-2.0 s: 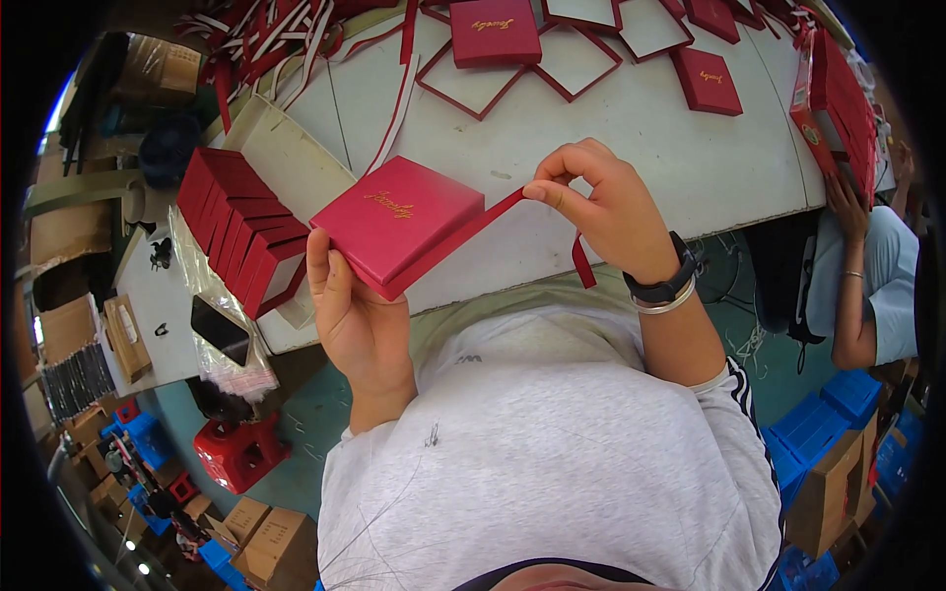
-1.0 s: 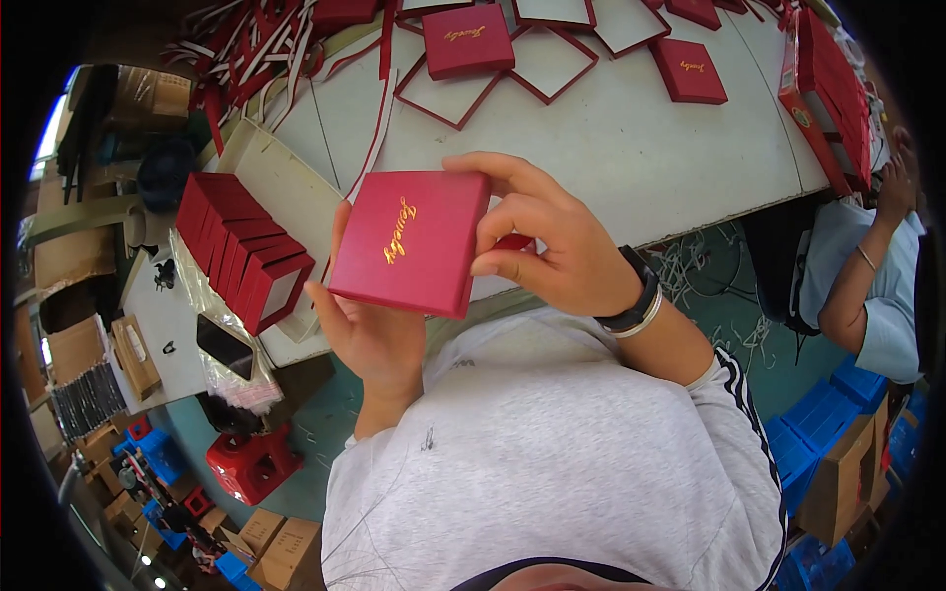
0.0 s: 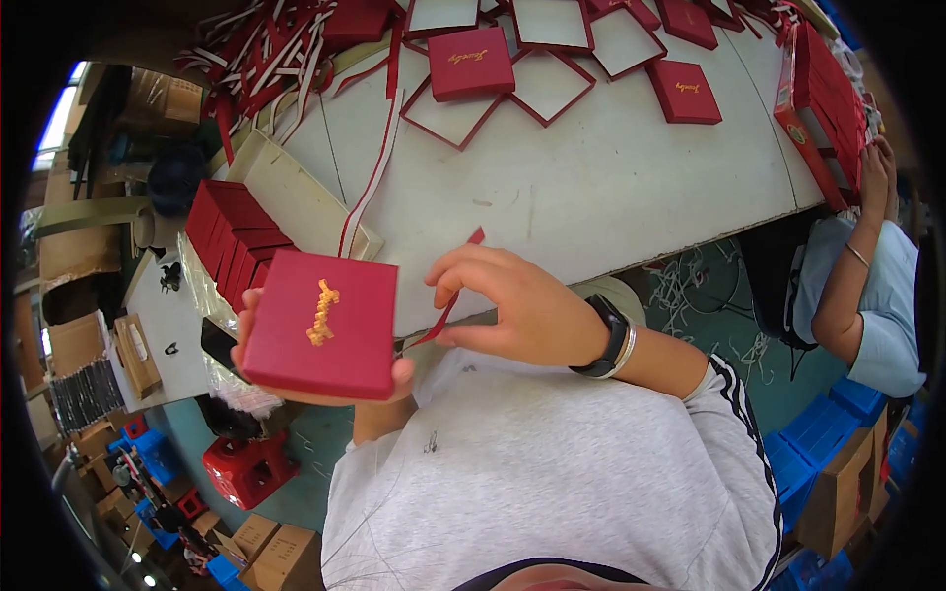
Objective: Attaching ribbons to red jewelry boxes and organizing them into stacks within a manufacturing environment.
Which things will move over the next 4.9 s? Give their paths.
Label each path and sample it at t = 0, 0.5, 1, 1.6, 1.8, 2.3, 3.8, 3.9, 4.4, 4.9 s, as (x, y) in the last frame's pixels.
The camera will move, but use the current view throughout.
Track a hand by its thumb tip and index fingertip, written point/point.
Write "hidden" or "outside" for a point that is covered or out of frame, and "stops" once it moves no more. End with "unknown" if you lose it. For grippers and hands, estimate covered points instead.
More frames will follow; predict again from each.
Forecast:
red jewelry box lid: (321, 324) (286, 288) (313, 273) (338, 253) (352, 251) (393, 257) (408, 271) (414, 264) (445, 288) (426, 284)
red ribbon strip: (440, 321) (412, 290) (417, 250) (440, 229) (445, 246) (468, 227) (465, 273) (468, 271) (481, 298) (443, 300)
left hand: (415, 368)/(236, 350) (254, 323)/(247, 267) (270, 309)/(270, 259) (275, 294)/(293, 238) (269, 295)/(315, 222) (293, 274)/(382, 204) (333, 262)/(394, 211) (343, 257)/(395, 206) (382, 251)/(425, 221) (404, 254)/(438, 239)
right hand: (450, 340)/(454, 313) (523, 271)/(539, 263) (513, 212)/(524, 213) (507, 201)/(515, 204) (503, 208)/(513, 212) (486, 222)/(495, 221) (483, 289)/(488, 276) (481, 309)/(486, 275) (468, 328)/(470, 248) (475, 291)/(452, 237)

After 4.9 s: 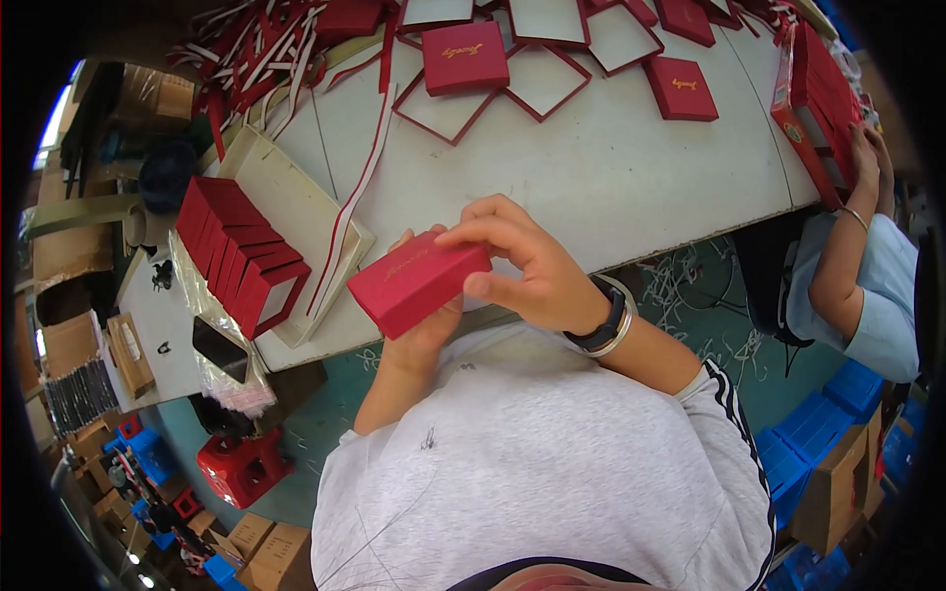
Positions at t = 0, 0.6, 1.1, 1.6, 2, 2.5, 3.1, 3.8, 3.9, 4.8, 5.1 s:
red jewelry box lid: (418, 281) (359, 342) (294, 313) (282, 316) (274, 319) stops
red jewelry box lid: (464, 58) (464, 58) (464, 58) (464, 58) (464, 58) (464, 58) (464, 58) (464, 58) (464, 58) (475, 52) (416, 252)
red ribbon strip: (355, 192) (355, 192) (355, 192) (355, 192) (355, 192) (355, 192) (338, 246) (389, 197) stops
left hand: (397, 250)/(431, 235) (302, 371)/(300, 325) (273, 373)/(250, 354) (291, 331)/(241, 312) (287, 321)/(250, 306) (275, 343)/(232, 320) (238, 316)/(211, 281) (226, 350)/(237, 298) (226, 363)/(234, 302) (382, 403)/(321, 359) (318, 269)/(388, 251)
right hand: (467, 288)/(445, 234) (414, 338)/(372, 261) (306, 275)/(293, 257) (294, 315)/(303, 272) (255, 289)/(268, 240) (261, 258)/(281, 221) (374, 221)/(375, 213) (244, 231)/(267, 215) (248, 226)/(268, 211) (488, 90)/(483, 48) (466, 270)/(437, 264)

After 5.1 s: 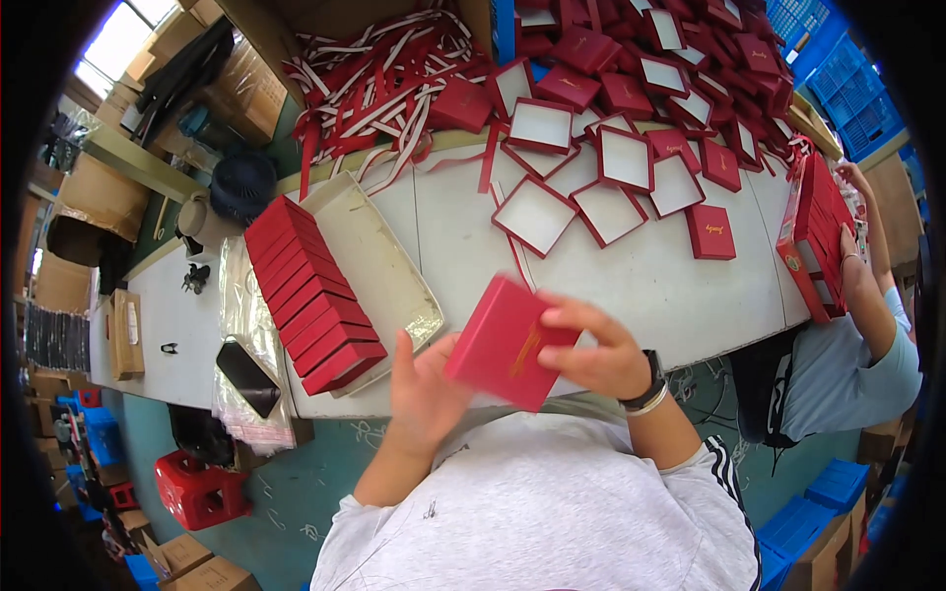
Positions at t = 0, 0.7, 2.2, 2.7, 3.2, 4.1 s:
red jewelry box lid: (513, 341) (410, 373) (520, 340) (519, 332) (421, 281) (471, 322)
red ribbon strip: (520, 263) (548, 294) (569, 354) (577, 349) (555, 400) (519, 425)
left hand: (420, 336)/(485, 336) (416, 410)/(370, 358) (544, 373)/(545, 367) (542, 368)/(546, 363) (439, 296)/(444, 291) (459, 396)/(450, 380)
right hand: (549, 363)/(538, 354) (515, 354)/(514, 337) (576, 384)/(579, 368) (589, 365)/(590, 352) (709, 523)/(709, 527) (546, 443)/(545, 437)

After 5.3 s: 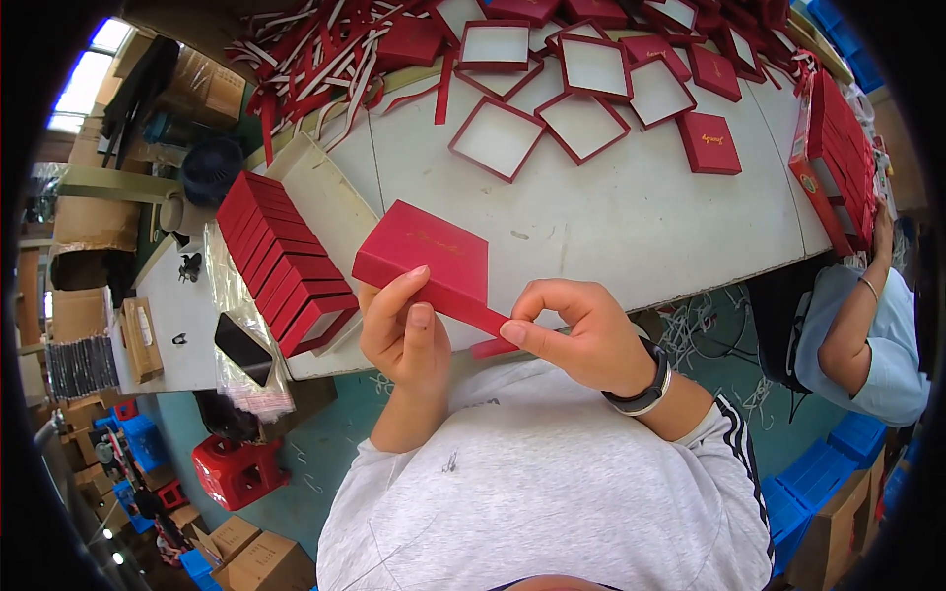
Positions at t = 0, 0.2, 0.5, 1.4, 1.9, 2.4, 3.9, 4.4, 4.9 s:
red jewelry box lid: (424, 259) (428, 259) (430, 260) (407, 247) (385, 239) (231, 280) (368, 231) (422, 235) (441, 245)
red ribbon strip: (491, 321) (491, 322) (492, 321) (511, 290) (463, 311) (411, 257) (500, 246) (516, 234) (549, 223)
left hand: (410, 308)/(413, 267) (432, 306)/(425, 275) (421, 310)/(424, 274) (407, 277)/(394, 252) (381, 273)/(364, 254) (243, 356)/(206, 344) (324, 279)/(303, 250) (331, 275)/(313, 246) (344, 273)/(323, 254)
right hand: (507, 335)/(517, 338) (508, 336)/(517, 339) (507, 336)/(517, 338) (522, 310)/(521, 290) (521, 352)/(540, 336) (535, 278)/(504, 222) (630, 220)/(641, 221) (595, 202)/(602, 205) (584, 204)/(590, 210)

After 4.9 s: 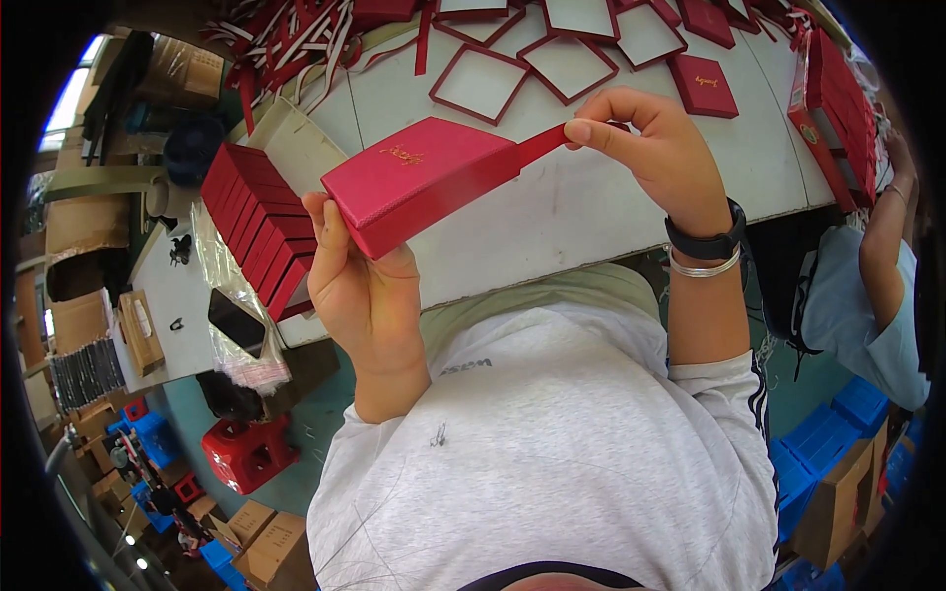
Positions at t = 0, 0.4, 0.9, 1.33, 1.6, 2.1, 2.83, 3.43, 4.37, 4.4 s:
red jewelry box lid: (418, 180) (400, 177) (417, 189) (473, 192) (483, 159) (465, 171) (348, 254) (290, 238) (275, 245) (275, 245)
red ribbon strip: (532, 149) (507, 172) (542, 167) (563, 181) (571, 154) (551, 185) (512, 244) (408, 230) (422, 215) (423, 216)
left hand: (318, 218)/(295, 199) (299, 217)/(275, 205) (308, 221)/(277, 206) (347, 217)/(371, 170) (372, 197)/(410, 136) (501, 257)/(320, 157) (459, 267)/(241, 357) (279, 285)/(204, 248) (285, 247)/(184, 255) (283, 245)/(188, 251)
right hand: (570, 131)/(577, 140) (599, 141)/(600, 146) (569, 140)/(570, 146) (567, 179)/(576, 187) (569, 180)/(573, 182) (541, 211)/(548, 211) (513, 282)/(485, 230) (615, 228)/(621, 190) (510, 200)/(518, 194) (523, 197)/(530, 192)

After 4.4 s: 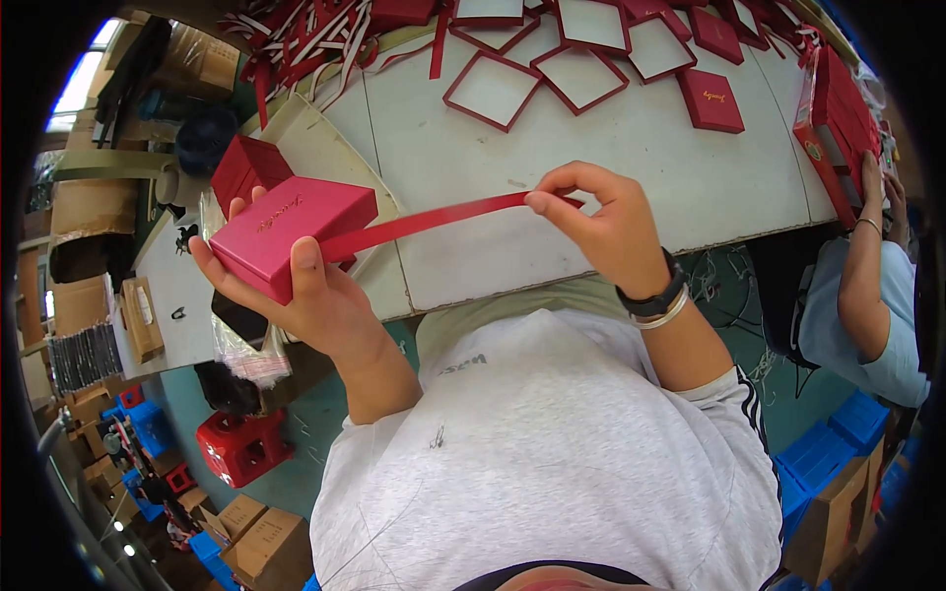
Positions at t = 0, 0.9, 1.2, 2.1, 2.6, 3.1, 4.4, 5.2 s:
red jewelry box lid: (291, 235) (353, 203) (361, 205) (418, 219) (451, 202) (442, 214) (425, 315) (325, 281)
red ribbon strip: (439, 216) (479, 183) (482, 198) (508, 189) (519, 220) (531, 267) (418, 314) hidden
left hand: (300, 235)/(202, 236) (286, 235)/(286, 182) (275, 245)/(307, 171) (308, 228)/(423, 157) (364, 199)/(402, 153) (371, 196)/(398, 152) (337, 308)/(364, 292) (360, 303)/(298, 282)
right hand: (535, 202)/(542, 199) (565, 156)/(570, 166) (556, 166)/(561, 173) (512, 186)/(518, 187) (512, 259)/(513, 213) (521, 280)/(523, 153) (469, 319)/(503, 324) (299, 293)/(296, 277)

